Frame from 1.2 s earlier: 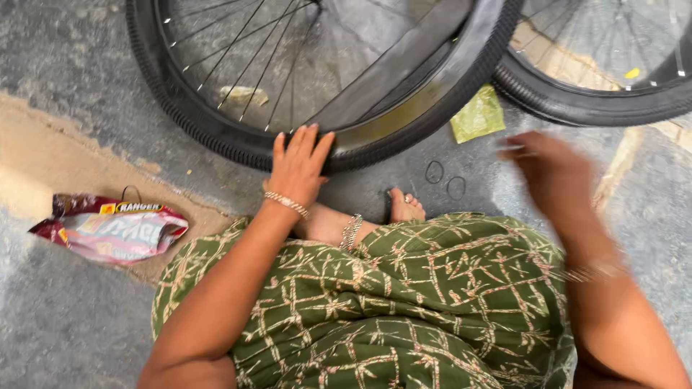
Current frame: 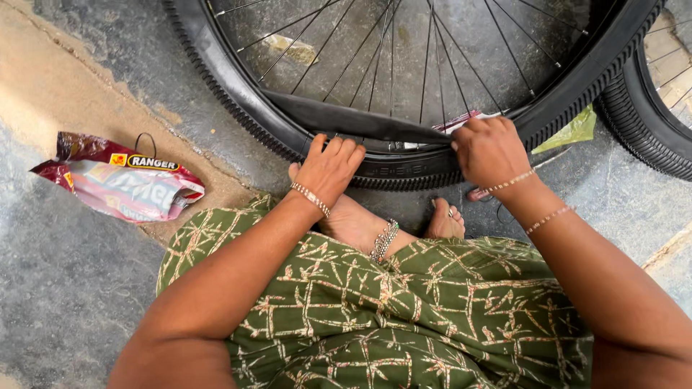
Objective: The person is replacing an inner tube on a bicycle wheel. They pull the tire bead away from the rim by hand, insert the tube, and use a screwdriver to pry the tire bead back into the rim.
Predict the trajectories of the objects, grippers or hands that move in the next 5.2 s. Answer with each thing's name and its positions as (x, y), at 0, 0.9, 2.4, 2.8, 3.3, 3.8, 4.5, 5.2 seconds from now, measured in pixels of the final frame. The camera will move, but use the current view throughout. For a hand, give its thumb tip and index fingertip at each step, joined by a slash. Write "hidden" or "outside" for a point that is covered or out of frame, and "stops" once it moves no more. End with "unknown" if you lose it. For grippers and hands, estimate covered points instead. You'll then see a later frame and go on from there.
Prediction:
spoked bicycle wheel with black tire: (411, 59) (377, 81) (419, 62) (418, 67) (415, 59) (432, 39) (403, 51) (496, 120)
black rubber inner tube: (355, 120) (293, 127) hidden hidden hidden hidden hidden hidden
left hand: (349, 163)/(357, 147) (372, 191)/(364, 165) (344, 169)/(331, 150) (347, 169)/(316, 155) (334, 176)/(320, 150) (325, 171)/(314, 149) (325, 157)/(316, 129) (406, 202)/(404, 174)
right hand: (456, 144)/(464, 139) (427, 191)/(439, 166) (413, 195)/(461, 188) (413, 192)/(423, 173) (377, 187)/(395, 171) (429, 189)/(441, 177) (447, 169)/(463, 162) (539, 234)/(534, 234)

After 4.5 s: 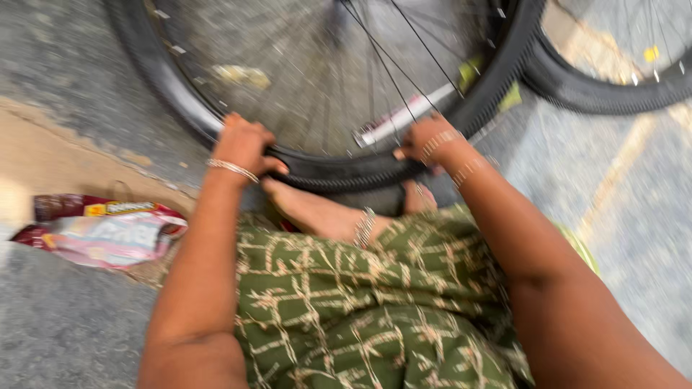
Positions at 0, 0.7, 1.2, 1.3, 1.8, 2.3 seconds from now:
spoked bicycle wheel with black tire: (330, 59) (425, 103) (377, 71) (373, 64) (343, 83) (333, 76)
metal flat-tipped screwdriver: hidden (537, 172) (502, 141) (503, 137) (465, 109) (296, 116)
left hand: (282, 171)/(268, 147) (368, 197)/(361, 171) (297, 124)/(224, 116) (239, 138)/(186, 155) (229, 139)/(209, 138) (219, 140)/(209, 133)
right hand: (397, 158)/(410, 149) (494, 200)/(490, 201) (481, 166)/(489, 170) (486, 172)/(492, 170) (489, 136)/(484, 115) (328, 97)/(315, 95)

